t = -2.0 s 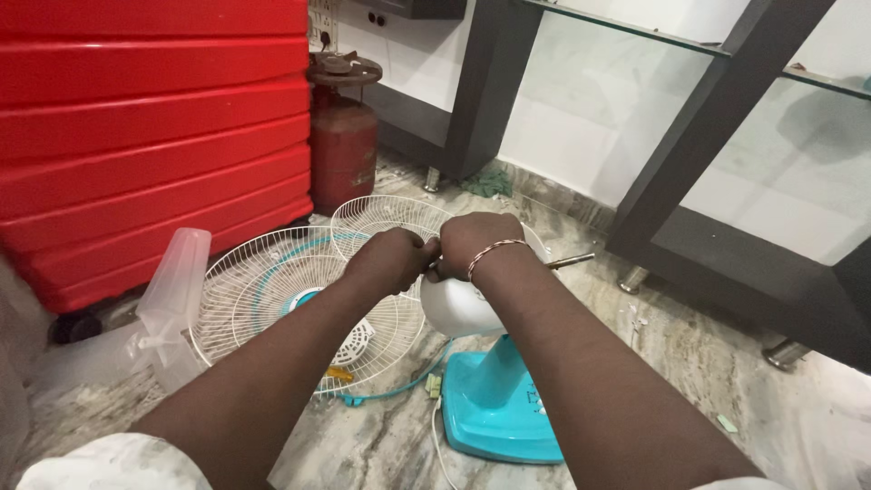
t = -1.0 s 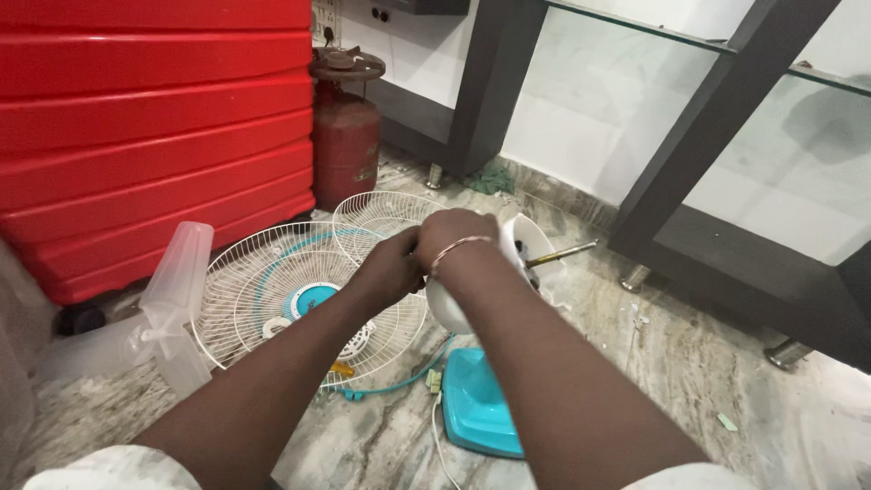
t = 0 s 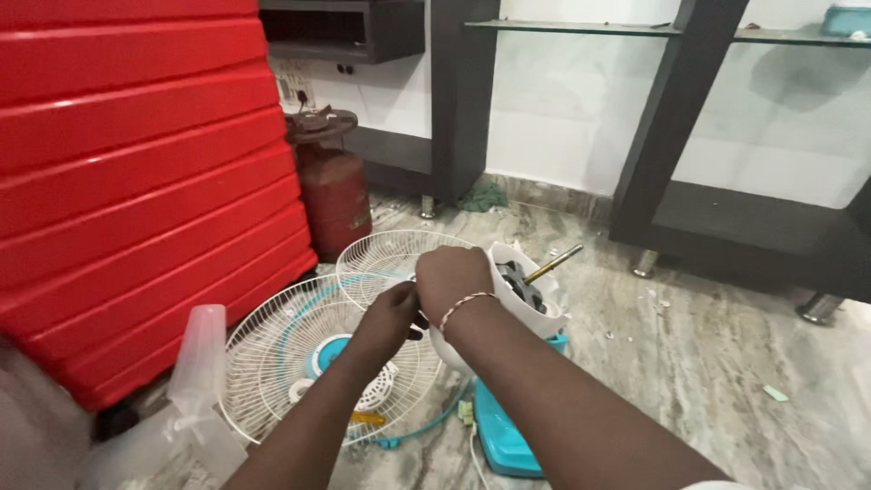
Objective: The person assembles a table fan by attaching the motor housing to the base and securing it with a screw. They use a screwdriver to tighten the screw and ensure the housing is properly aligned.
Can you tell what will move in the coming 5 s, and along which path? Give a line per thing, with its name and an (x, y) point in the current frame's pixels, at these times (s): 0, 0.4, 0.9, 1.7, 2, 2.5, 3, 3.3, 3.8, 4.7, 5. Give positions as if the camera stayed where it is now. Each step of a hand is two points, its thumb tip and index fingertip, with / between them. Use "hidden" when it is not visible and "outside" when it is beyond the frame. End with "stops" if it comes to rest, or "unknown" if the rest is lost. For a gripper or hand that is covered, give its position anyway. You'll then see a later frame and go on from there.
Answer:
right hand: (434, 284)/(437, 286) (438, 287)/(438, 287) (432, 304)/(440, 286) (434, 305)/(442, 287) (436, 295)/(440, 285) (434, 298)/(439, 287) (435, 297)/(438, 286) (432, 308)/(440, 288) (430, 308)/(438, 287) (435, 299)/(438, 289) (431, 307)/(438, 291)

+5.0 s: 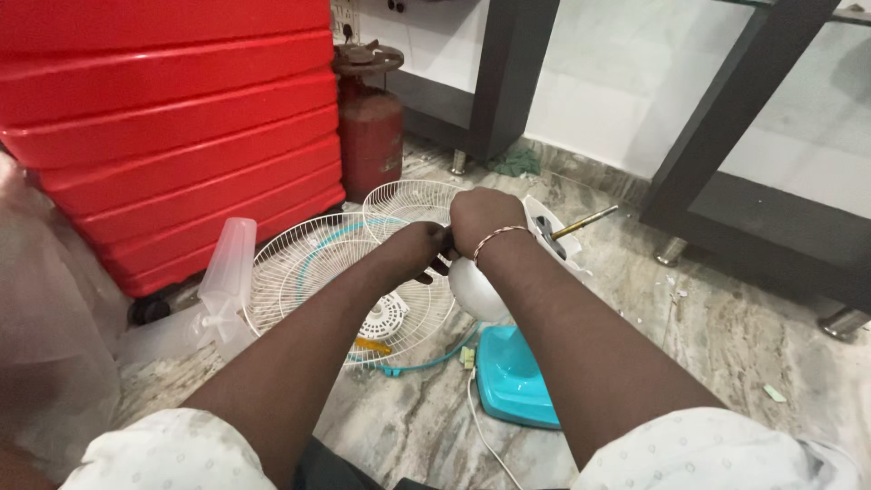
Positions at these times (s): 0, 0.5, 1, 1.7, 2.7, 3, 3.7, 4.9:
table fan body with white motor housing and teal base: (506, 299) (511, 307) (545, 310) (677, 324) (691, 365) (691, 347) (696, 348) (715, 360)
left hand: (453, 235)/(457, 254) (458, 228)/(461, 239) (486, 223)/(479, 236) (667, 315)/(637, 312) (693, 381)/(682, 354) (691, 356)/(685, 330) (667, 350)/(663, 329) (702, 376)/(695, 353)
right hand: (461, 246)/(470, 232) (468, 239)/(479, 236) (504, 249)/(525, 228) (621, 237)/(676, 193) (685, 259)/(757, 249) (694, 239)/(793, 213) (721, 244)/(739, 253) (752, 270)/(759, 275)

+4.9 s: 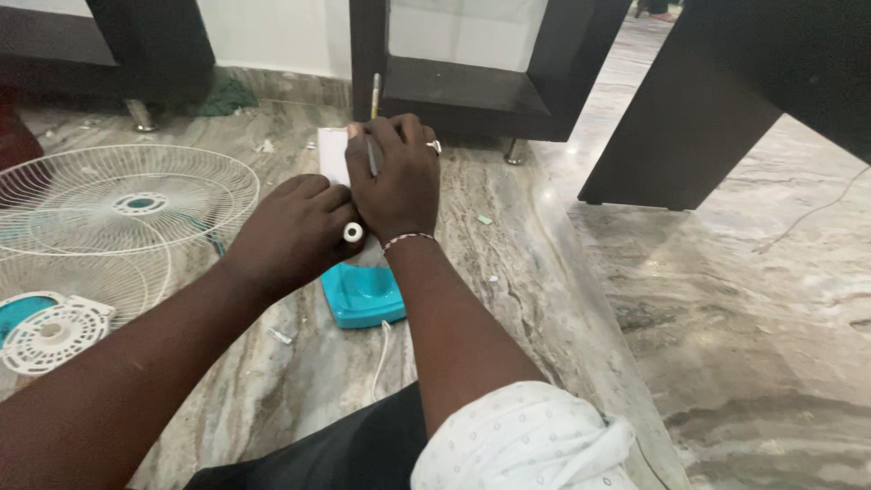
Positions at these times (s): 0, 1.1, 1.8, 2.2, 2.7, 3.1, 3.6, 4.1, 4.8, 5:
table fan body with white motor housing and teal base: (362, 225) (367, 229) (363, 231) (365, 229) (300, 222) (227, 213) (226, 206) (230, 209) (215, 209) (209, 209)
left hand: (360, 243)/(350, 225) (317, 107)/(381, 142) (364, 167)/(401, 176) (381, 211)/(410, 216) (313, 170)/(341, 157) (235, 159)/(255, 137) (168, 170)/(172, 169) (230, 233)/(199, 215) (170, 191)/(153, 221) (173, 191)/(177, 230)
right hand: (352, 132)/(365, 135) (357, 147)/(376, 137) (358, 151)/(373, 142) (361, 150)/(375, 138) (276, 143)/(296, 133) (178, 118)/(210, 110) (186, 112)/(220, 108) (178, 101)/(213, 101) (177, 96)/(215, 97) (161, 105)/(202, 87)

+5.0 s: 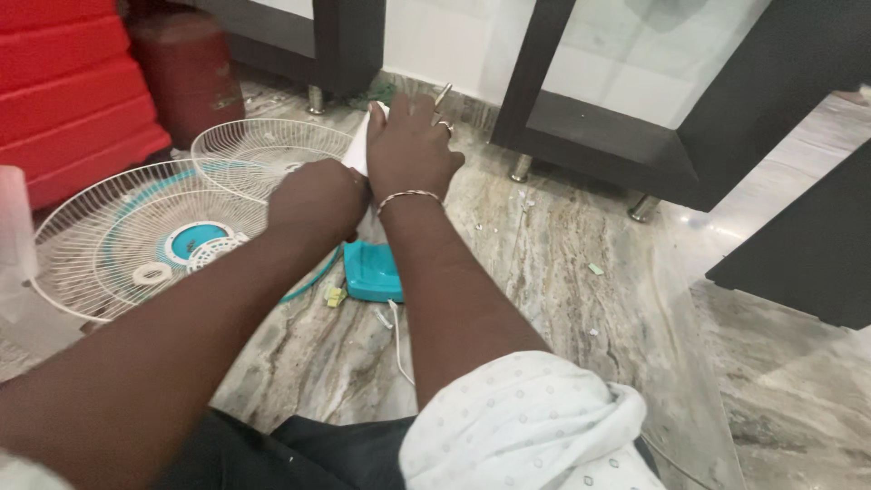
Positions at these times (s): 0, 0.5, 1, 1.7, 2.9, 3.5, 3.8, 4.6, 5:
table fan body with white motor housing and teal base: (376, 204) (376, 218) (387, 211) (388, 214) (387, 212) (387, 217) (392, 212) (385, 208) (382, 209)
left hand: (356, 184)/(348, 215) (377, 233)/(336, 159) (402, 237)/(348, 157) (349, 160)/(382, 151) (397, 199)/(367, 146) (419, 242)/(397, 173) (405, 234)/(364, 151) (398, 217)/(354, 146) (399, 230)/(357, 146)
right hand: (368, 115)/(399, 105) (347, 151)/(405, 103) (364, 181)/(392, 209) (375, 219)/(380, 223) (366, 202)/(385, 198) (368, 225)/(350, 194) (374, 205)/(388, 211) (350, 193)/(382, 216) (362, 208)/(371, 196)

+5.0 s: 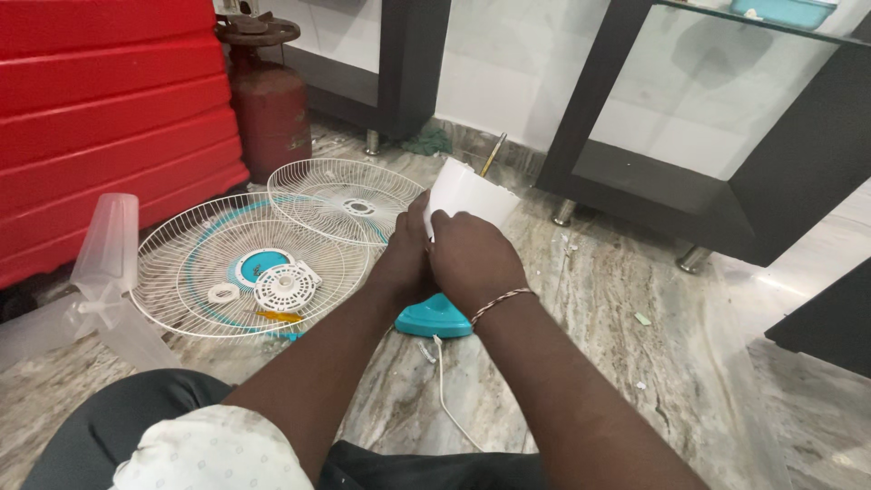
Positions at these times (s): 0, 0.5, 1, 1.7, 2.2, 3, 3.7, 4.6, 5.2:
table fan body with white motor housing and teal base: (450, 248) (450, 248) (449, 248) (455, 249) (452, 249) (444, 255) (449, 248) (416, 252) (416, 252)
left hand: (462, 268)/(429, 190) (467, 288)/(430, 193) (415, 211)/(432, 220) (469, 270)/(432, 187) (463, 240)/(437, 186) (450, 290)/(434, 190) (422, 247)/(421, 235) (349, 170)/(338, 184) (345, 206)/(350, 186)
right hand: (435, 246)/(442, 236) (433, 243)/(449, 232) (425, 223)/(426, 257) (438, 249)/(429, 227) (426, 236)/(447, 242) (444, 236)/(425, 238) (444, 222)/(417, 209) (364, 225)/(373, 176) (374, 236)/(366, 196)

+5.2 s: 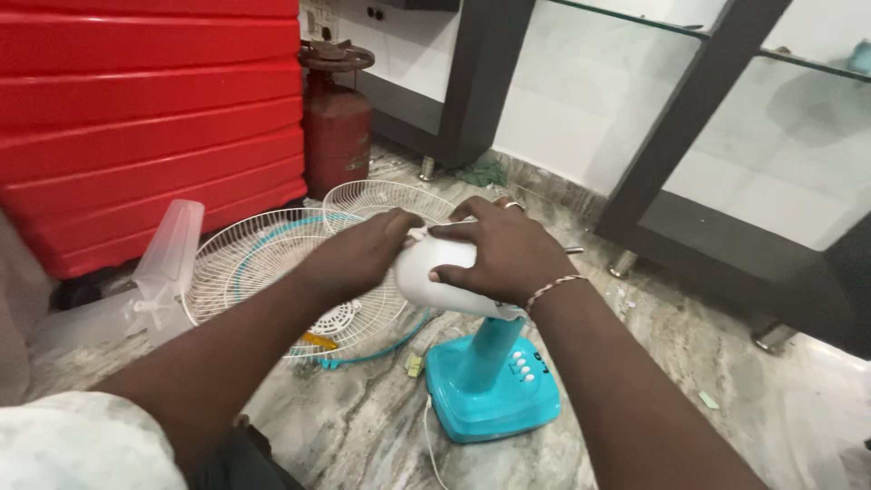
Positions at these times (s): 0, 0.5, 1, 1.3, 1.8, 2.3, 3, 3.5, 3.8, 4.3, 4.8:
table fan body with white motor housing and teal base: (479, 302) (483, 299) (490, 305) (486, 306) (488, 310) (485, 313) (497, 316) (504, 316) (507, 321) (514, 313) (520, 319)
left hand: (412, 246)/(419, 226) (419, 214)/(404, 244) (427, 214)/(402, 240) (421, 246)/(425, 224) (423, 217)/(399, 260) (421, 240)/(427, 224) (432, 239)/(445, 223) (445, 240)/(438, 232) (451, 252)/(442, 246) (451, 242)/(447, 245) (473, 232)/(471, 217)
right hand: (438, 280)/(433, 237) (442, 282)/(436, 233) (449, 287)/(447, 244) (444, 281)/(445, 236) (447, 287)/(444, 247) (445, 283)/(449, 242) (447, 283)/(455, 243) (449, 285)/(461, 241) (458, 290)/(464, 248) (463, 279)/(474, 244) (471, 275)/(488, 241)

